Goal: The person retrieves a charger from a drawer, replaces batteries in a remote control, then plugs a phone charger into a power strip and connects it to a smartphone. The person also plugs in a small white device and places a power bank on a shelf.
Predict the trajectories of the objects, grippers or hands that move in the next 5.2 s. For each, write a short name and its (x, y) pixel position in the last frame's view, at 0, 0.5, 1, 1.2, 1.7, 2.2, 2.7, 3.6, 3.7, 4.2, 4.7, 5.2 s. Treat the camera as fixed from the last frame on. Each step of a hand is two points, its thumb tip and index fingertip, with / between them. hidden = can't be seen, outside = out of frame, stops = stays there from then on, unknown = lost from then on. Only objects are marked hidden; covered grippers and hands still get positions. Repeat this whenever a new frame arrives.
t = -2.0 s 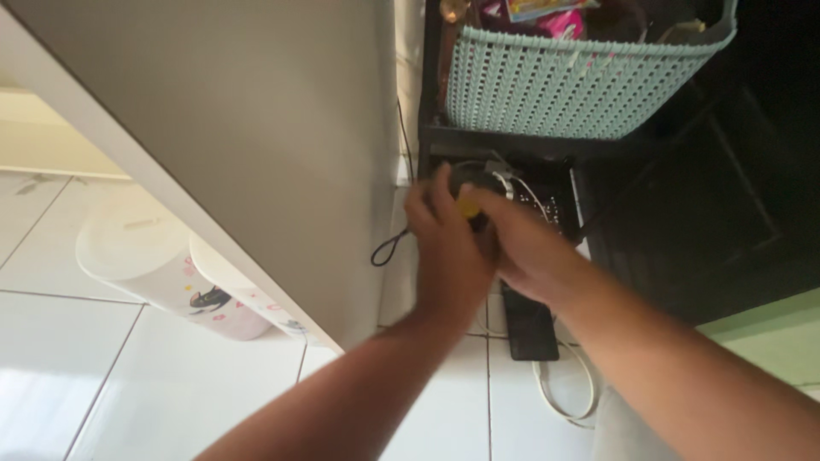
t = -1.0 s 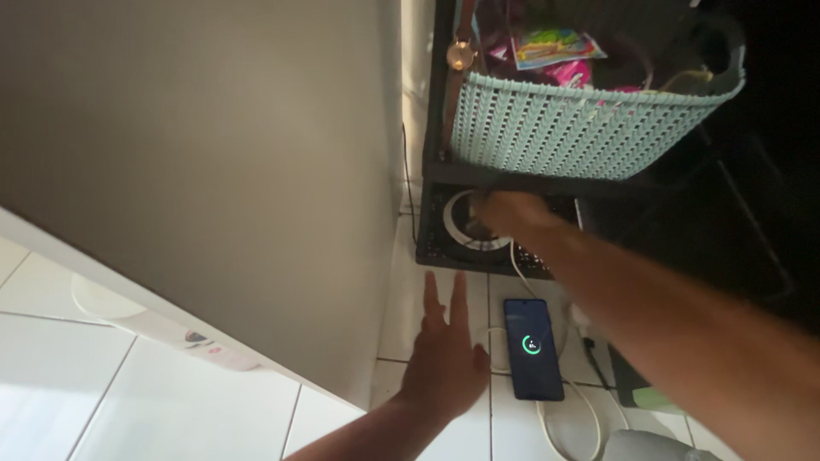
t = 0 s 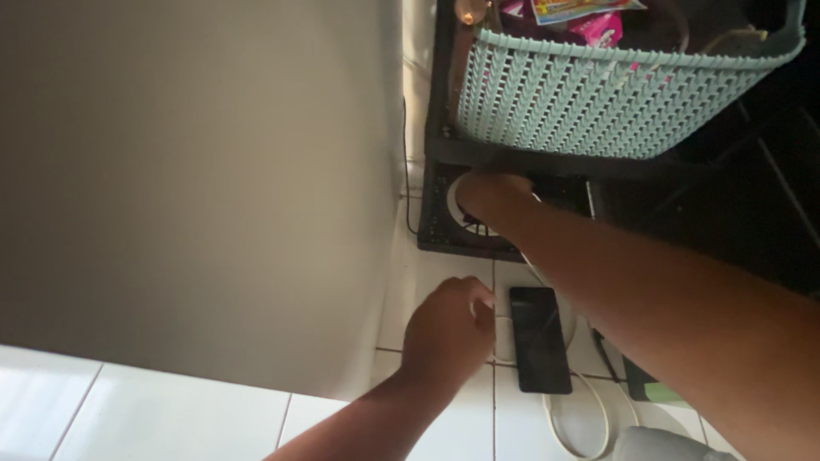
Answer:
black plug adapter with yellow sticker and cord: (464, 177) (463, 166) (456, 184) (453, 186) (482, 203) (484, 214) stops
left hand: (481, 307)/(485, 308) (459, 282)/(462, 278) (462, 264)/(457, 250) (478, 261)/(466, 240) (495, 280)/(486, 270) (500, 277)/(498, 271) (501, 276)/(505, 273) (501, 277)/(506, 276) (501, 272)/(507, 270) (510, 278)/(513, 274) (541, 286)/(542, 282) (547, 277)/(551, 275)
right hand: (457, 199)/(472, 193) (443, 174)/(450, 168) (448, 161)/(448, 166) (455, 185)/(460, 175) (485, 226)/(464, 202) (540, 196)/(547, 175) (536, 195)/(544, 193) (553, 136)/(532, 139) (530, 153)/(524, 147) (506, 152)/(507, 143) stops

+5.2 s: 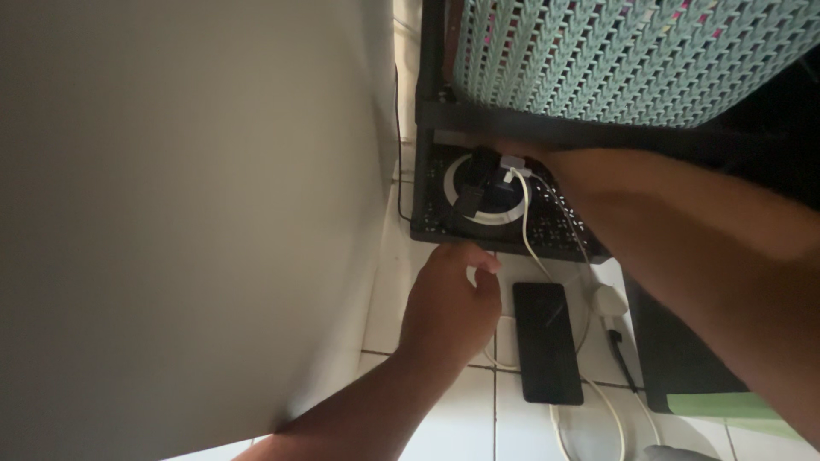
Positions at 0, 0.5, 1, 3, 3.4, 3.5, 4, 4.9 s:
left hand: (488, 271)/(492, 268) (479, 265)/(482, 263) (437, 223)/(437, 202) unknown
right hand: (445, 125)/(446, 114) (454, 123)/(454, 114) (469, 133)/(465, 122) unknown

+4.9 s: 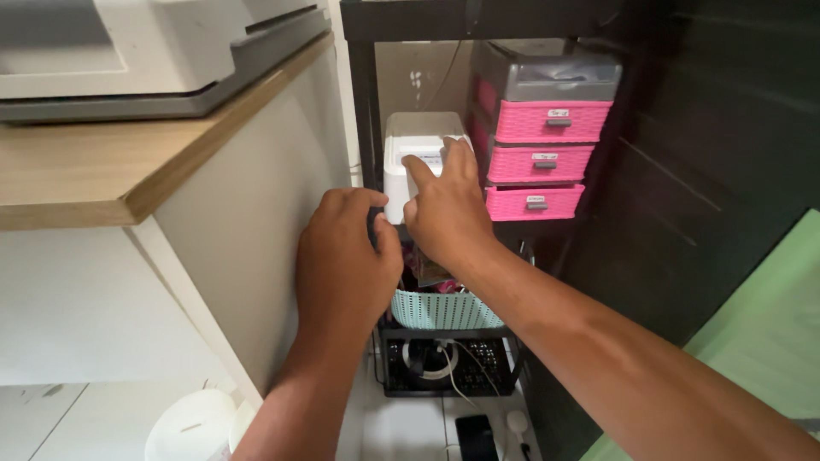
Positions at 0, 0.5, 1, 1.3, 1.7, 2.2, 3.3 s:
left hand: (379, 221)/(380, 203) (387, 202)/(386, 187) (388, 193)/(387, 179) (385, 192)/(385, 177) (390, 177)/(389, 161) (410, 112)/(415, 96) unknown
right hand: (417, 205)/(408, 160) (421, 194)/(412, 148) (418, 193)/(409, 145) (418, 192)/(409, 142) (408, 215)/(402, 162) (460, 172)/(437, 137) outside

